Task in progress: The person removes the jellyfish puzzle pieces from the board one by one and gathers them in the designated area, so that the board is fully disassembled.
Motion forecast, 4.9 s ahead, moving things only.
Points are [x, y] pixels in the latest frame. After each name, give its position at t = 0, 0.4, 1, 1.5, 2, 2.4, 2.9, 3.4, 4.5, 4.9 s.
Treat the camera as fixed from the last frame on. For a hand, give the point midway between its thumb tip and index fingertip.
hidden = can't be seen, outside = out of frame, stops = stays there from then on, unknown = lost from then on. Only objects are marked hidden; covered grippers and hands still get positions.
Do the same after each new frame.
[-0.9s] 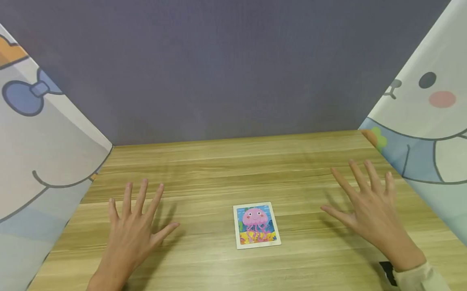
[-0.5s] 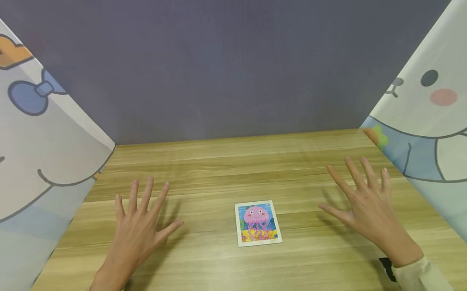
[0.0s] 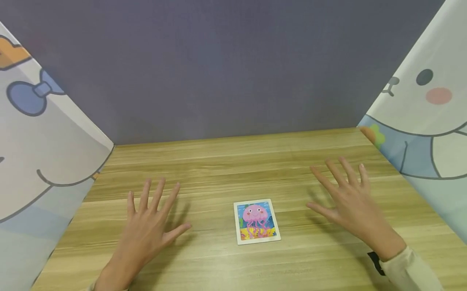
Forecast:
blue and pink corner puzzle piece: [264, 208] [264, 208] hidden hidden [266, 207] [266, 206] [276, 194] [283, 182] [307, 177] [312, 181]
left hand: [181, 211] [215, 229] [253, 239] [255, 237] [256, 238] [256, 237] [257, 238] [257, 238] [244, 241] [245, 240]
right hand: [313, 189] [292, 196] [264, 211] [266, 212] [266, 211] [267, 209] [278, 194] [286, 181] [312, 176] [317, 181]

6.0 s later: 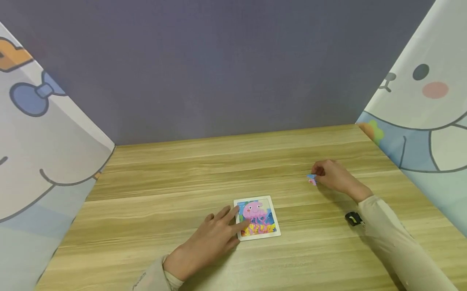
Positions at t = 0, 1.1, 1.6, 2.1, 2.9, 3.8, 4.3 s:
right hand: [317, 179] [291, 179] [272, 187] [260, 202] [256, 209] stops

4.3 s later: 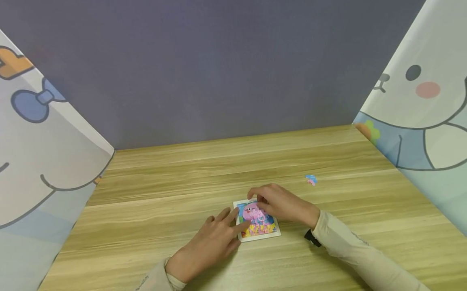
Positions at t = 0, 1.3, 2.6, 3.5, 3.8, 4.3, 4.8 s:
pink puzzle piece with jellyfish eyes: [252, 207] [262, 192] [291, 176] [294, 178] stops
right hand: [253, 207] [267, 194] [297, 175] [303, 178] [301, 178] [295, 177] [279, 180]

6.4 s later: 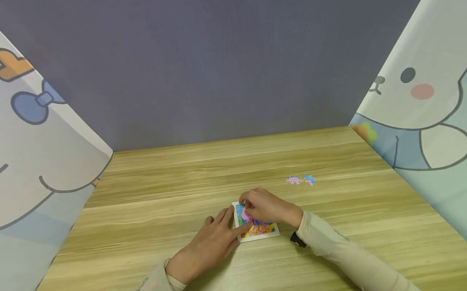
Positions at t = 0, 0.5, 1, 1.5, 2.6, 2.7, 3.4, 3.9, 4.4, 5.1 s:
mostly blue corner puzzle piece: [241, 209] [241, 209] [241, 209] [241, 209] [252, 191] [255, 190] [263, 182] [269, 177] [274, 178] [278, 180]
right hand: [241, 211] [243, 214] [241, 211] [241, 211] [254, 192] [257, 191] [265, 182] [271, 177] [278, 177] [282, 180]

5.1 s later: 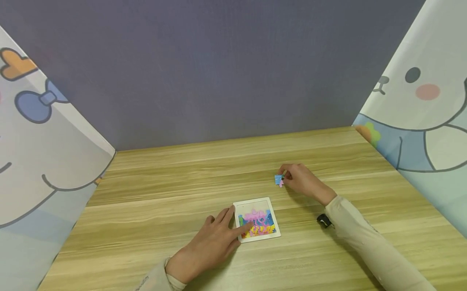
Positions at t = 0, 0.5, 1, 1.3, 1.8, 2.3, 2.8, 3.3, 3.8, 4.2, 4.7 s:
right hand: [283, 181] [284, 184] [282, 183] [279, 185] [272, 189] [264, 203] [266, 215] [266, 221] [267, 220] [267, 220] [271, 219]

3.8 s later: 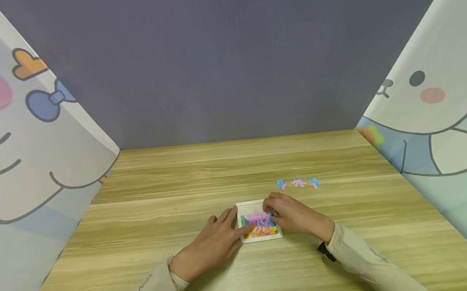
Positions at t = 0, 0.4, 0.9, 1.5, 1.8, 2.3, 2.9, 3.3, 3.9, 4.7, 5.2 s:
pink and dark blue edge puzzle piece: [268, 218] [268, 217] [268, 218] [274, 207] [288, 201] [301, 193] [310, 189] [313, 192] [314, 194] stops
right hand: [269, 221] [270, 221] [274, 220] [277, 209] [291, 202] [306, 195] [316, 191] [319, 192] [319, 194] [318, 197] [320, 198]

